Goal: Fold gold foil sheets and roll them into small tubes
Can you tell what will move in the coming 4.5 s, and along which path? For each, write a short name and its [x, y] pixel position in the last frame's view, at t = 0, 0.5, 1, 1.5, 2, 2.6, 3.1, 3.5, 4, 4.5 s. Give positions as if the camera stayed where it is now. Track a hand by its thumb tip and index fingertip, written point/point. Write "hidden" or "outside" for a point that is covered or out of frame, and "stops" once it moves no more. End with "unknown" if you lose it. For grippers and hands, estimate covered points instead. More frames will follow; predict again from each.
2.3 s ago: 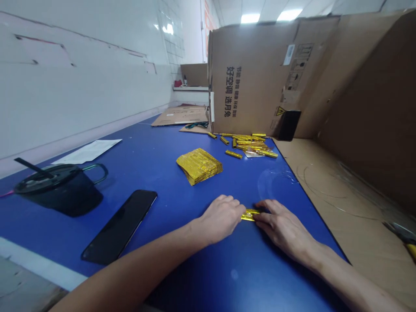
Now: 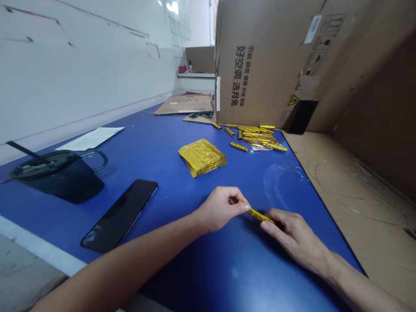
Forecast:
folded gold foil strip: [257, 214] [256, 216] [258, 221] [253, 212] [251, 214] [259, 225] [253, 212] [258, 224] [257, 221] [258, 214]
left hand: [249, 208]/[246, 209] [251, 207]/[245, 210] [256, 220]/[252, 225] [247, 199]/[242, 202] [243, 199]/[243, 198] [252, 218]/[257, 218] [244, 198]/[246, 197] [251, 223]/[253, 222] [249, 217]/[243, 220] [246, 204]/[243, 216]
right hand: [262, 222]/[273, 235] [260, 226]/[273, 240] [256, 229]/[266, 247] [263, 223]/[271, 242] [260, 227]/[267, 240] [256, 227]/[262, 249] [260, 224]/[268, 248] [258, 228]/[268, 244] [261, 230]/[270, 246] [265, 224]/[275, 238]

